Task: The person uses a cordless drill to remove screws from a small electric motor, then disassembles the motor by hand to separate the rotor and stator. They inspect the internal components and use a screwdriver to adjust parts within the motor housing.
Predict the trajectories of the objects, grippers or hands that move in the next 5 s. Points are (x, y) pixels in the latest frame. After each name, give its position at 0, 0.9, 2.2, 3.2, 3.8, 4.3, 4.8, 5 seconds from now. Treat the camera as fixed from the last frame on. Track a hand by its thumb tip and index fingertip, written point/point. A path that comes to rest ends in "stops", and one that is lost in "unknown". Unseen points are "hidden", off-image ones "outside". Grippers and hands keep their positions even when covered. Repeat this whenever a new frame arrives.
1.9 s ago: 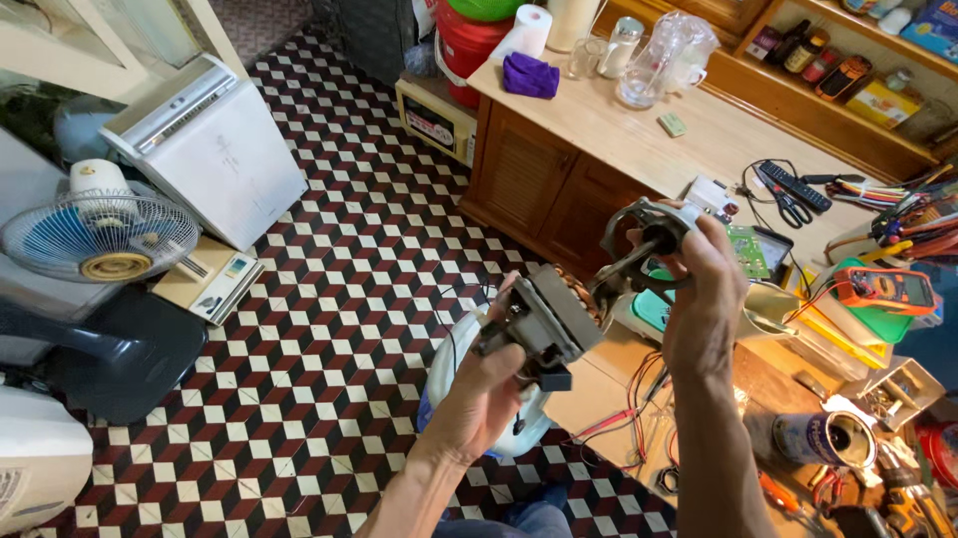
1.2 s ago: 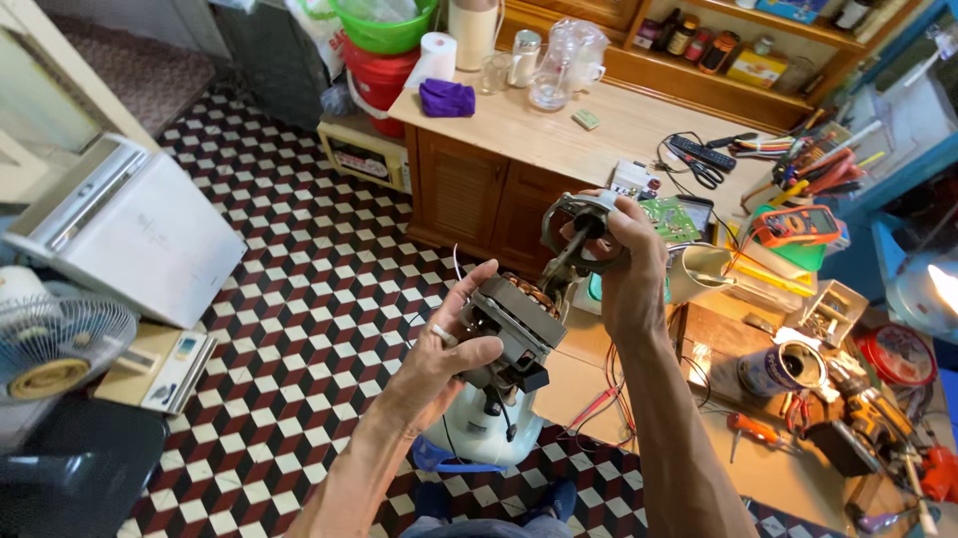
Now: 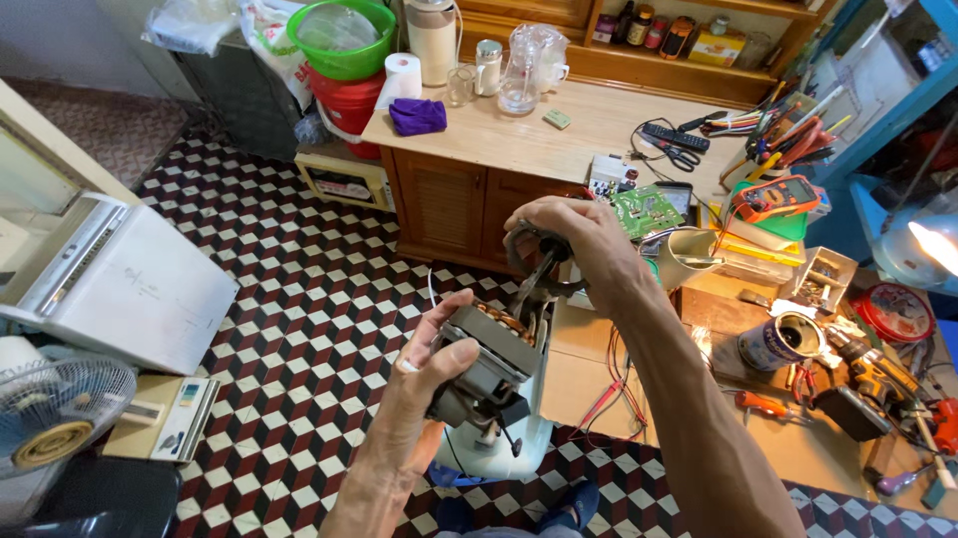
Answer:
electric fan motor assembly: (494, 344) (485, 334) (492, 319) (508, 325) (500, 312) (476, 298) (431, 342) (381, 337)
orange-handled screwdriver: (765, 405) (765, 405) (765, 405) (765, 405) (765, 405) (765, 405) (702, 394) (684, 397)
left hand: (468, 352)/(468, 298) (470, 341)/(463, 279) (475, 322)/(471, 278) (512, 334)/(478, 271) (504, 325)/(469, 263) (471, 318)/(427, 272) (451, 296)/(410, 264) (436, 285)/(406, 254)
right hand: (537, 209)/(514, 228) (540, 202)/(520, 218) (534, 199)/(515, 237) (528, 207)/(512, 239) (610, 244)/(604, 214) (698, 401)/(685, 399) (688, 408)/(699, 395) (658, 403)/(672, 396)

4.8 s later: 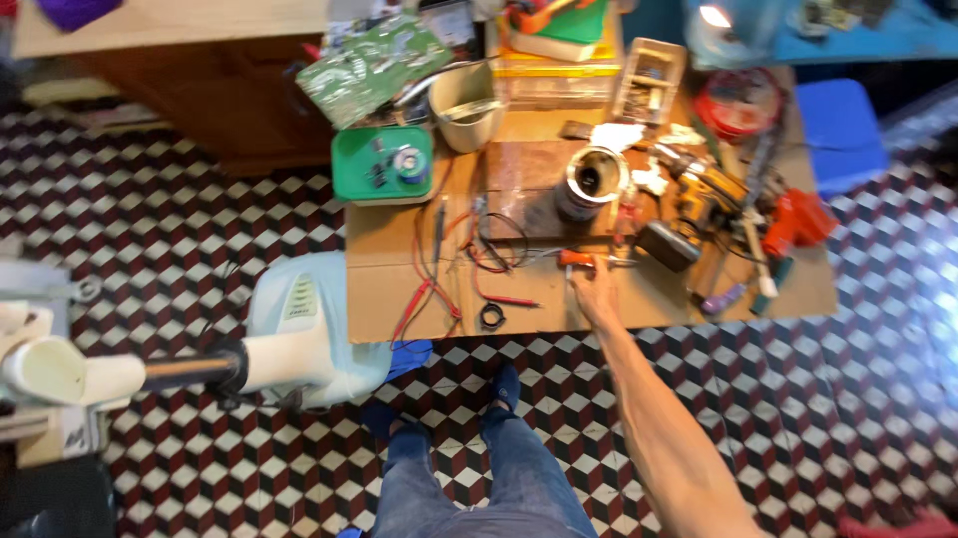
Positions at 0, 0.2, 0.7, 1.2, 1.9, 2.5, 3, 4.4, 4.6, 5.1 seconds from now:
electric fan motor assembly: (27, 392) outside outside outside outside outside outside outside outside outside
orange-handled screwdriver: (584, 260) (568, 267) (643, 294) (169, 379) (152, 381) (116, 415) (157, 364) (167, 367) (158, 376) (159, 383)
right hand: (575, 277)/(591, 258) (546, 279)/(565, 265) (629, 303)/(637, 297) (216, 365)/(210, 328) (201, 366)/(205, 333) (175, 393)/(166, 342) (209, 325)/(210, 338) (216, 352)/(210, 317) (202, 348)/(197, 330) (208, 351)/(196, 339)

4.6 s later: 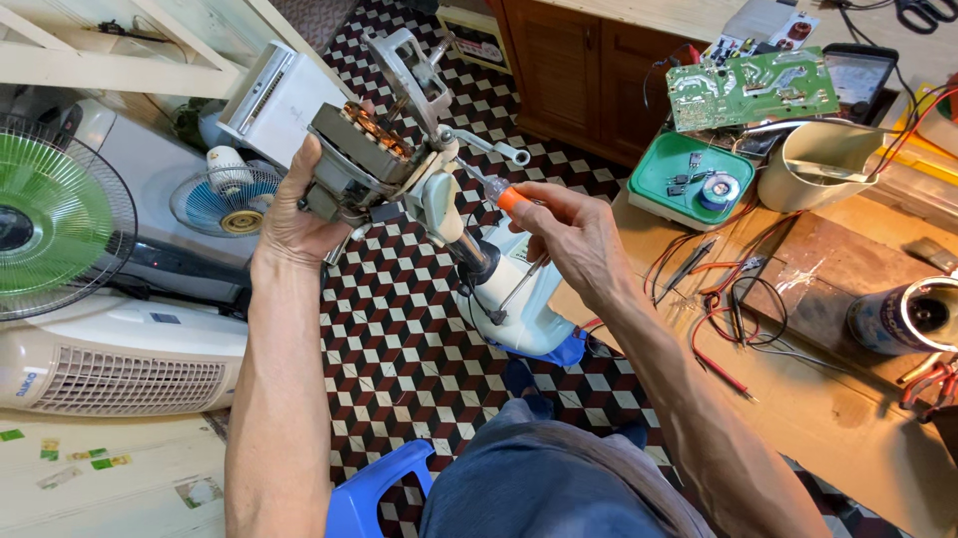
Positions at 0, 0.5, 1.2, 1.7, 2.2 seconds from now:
right hand: (520, 202)/(511, 191) (520, 207)/(505, 197) (526, 192)/(510, 208) (498, 202)/(518, 200) (513, 201)/(506, 193)

